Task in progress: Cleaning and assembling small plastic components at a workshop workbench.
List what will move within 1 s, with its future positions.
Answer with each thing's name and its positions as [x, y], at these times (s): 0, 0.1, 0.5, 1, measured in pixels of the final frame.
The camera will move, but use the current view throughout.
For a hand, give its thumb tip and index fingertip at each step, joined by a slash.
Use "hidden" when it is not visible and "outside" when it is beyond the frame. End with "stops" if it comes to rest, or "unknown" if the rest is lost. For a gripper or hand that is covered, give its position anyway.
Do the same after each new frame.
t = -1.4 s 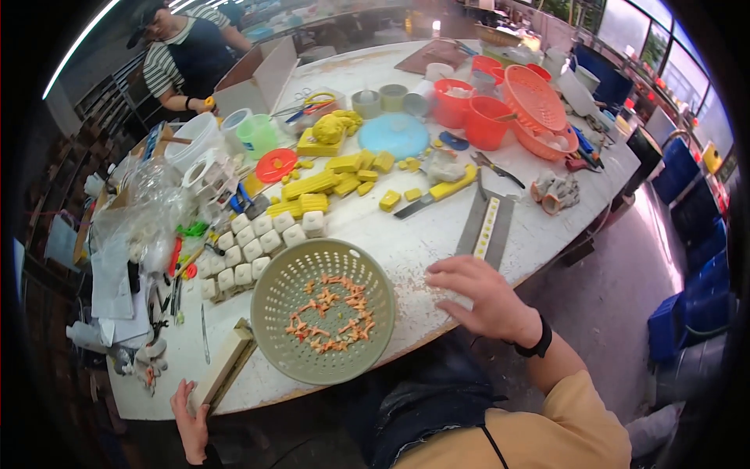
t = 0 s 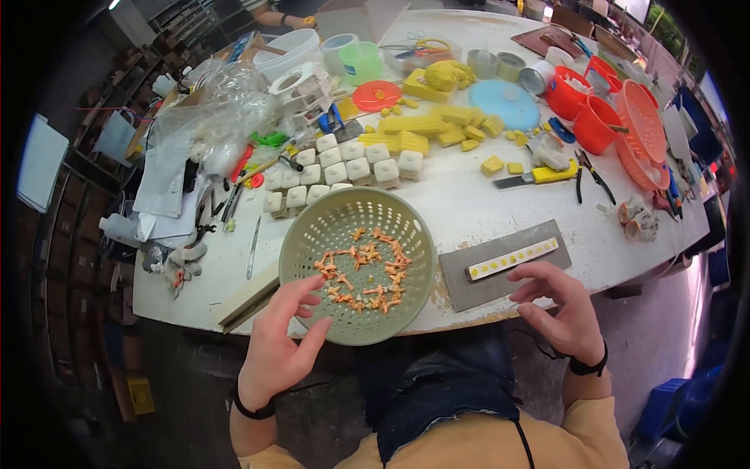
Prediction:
left hand: [324, 321]/[318, 277] [325, 304]/[321, 265] [348, 308]/[342, 294] [480, 387]/[457, 342]
right hand: [523, 307]/[521, 273] [509, 316]/[507, 283] [520, 317]/[512, 305] [437, 380]/[411, 378]

